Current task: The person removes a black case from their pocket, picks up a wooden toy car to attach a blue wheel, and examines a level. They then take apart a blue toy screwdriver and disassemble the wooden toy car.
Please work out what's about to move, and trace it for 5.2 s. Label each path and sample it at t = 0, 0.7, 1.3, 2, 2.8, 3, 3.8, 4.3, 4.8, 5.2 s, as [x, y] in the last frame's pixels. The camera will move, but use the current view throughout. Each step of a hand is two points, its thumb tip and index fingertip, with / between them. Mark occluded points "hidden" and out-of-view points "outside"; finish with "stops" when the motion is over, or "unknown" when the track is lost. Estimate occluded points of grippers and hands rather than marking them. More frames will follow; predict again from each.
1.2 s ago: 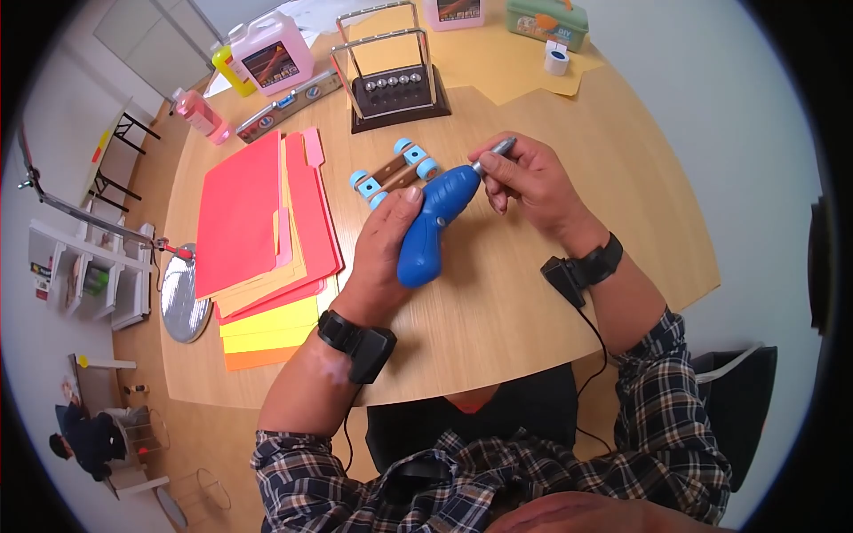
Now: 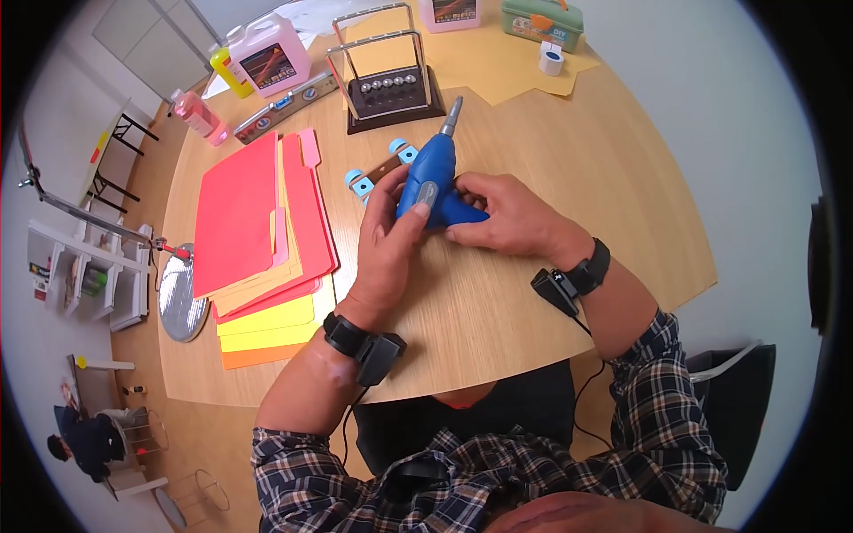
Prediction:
left hand: [422, 205]/[408, 166] [416, 211]/[414, 165] [435, 214]/[416, 165] [433, 216]/[425, 164] stops
right hand: [451, 235]/[457, 207] [458, 222]/[462, 188] [454, 222]/[463, 188] [452, 222]/[459, 200] [449, 223]/[452, 207] stops

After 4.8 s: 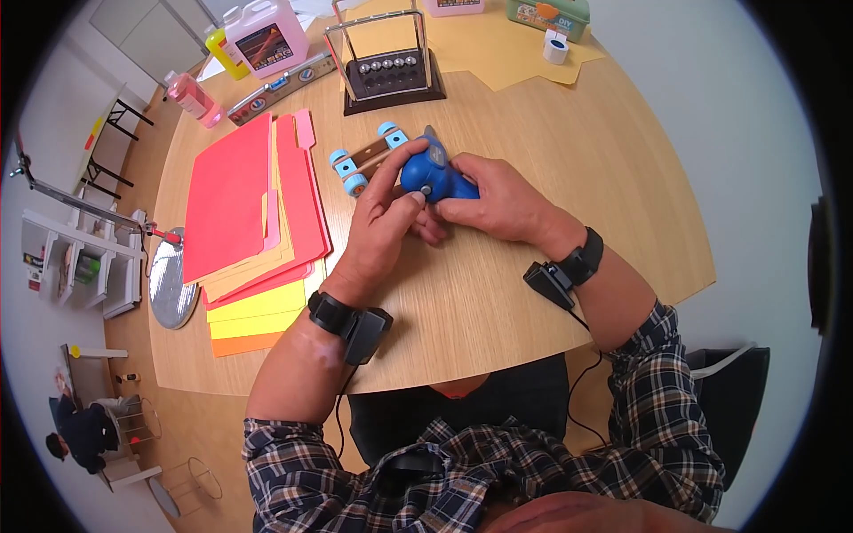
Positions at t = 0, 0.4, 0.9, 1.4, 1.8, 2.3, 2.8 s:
left hand: [420, 196]/[422, 148] [424, 195]/[423, 145] [434, 202]/[425, 146] [441, 202]/[415, 138] [429, 193]/[419, 141] [422, 199]/[419, 148] [425, 200]/[421, 144]
right hand: [444, 208]/[449, 189] [445, 207]/[445, 190] [448, 211]/[454, 189] [444, 204]/[454, 173] stops

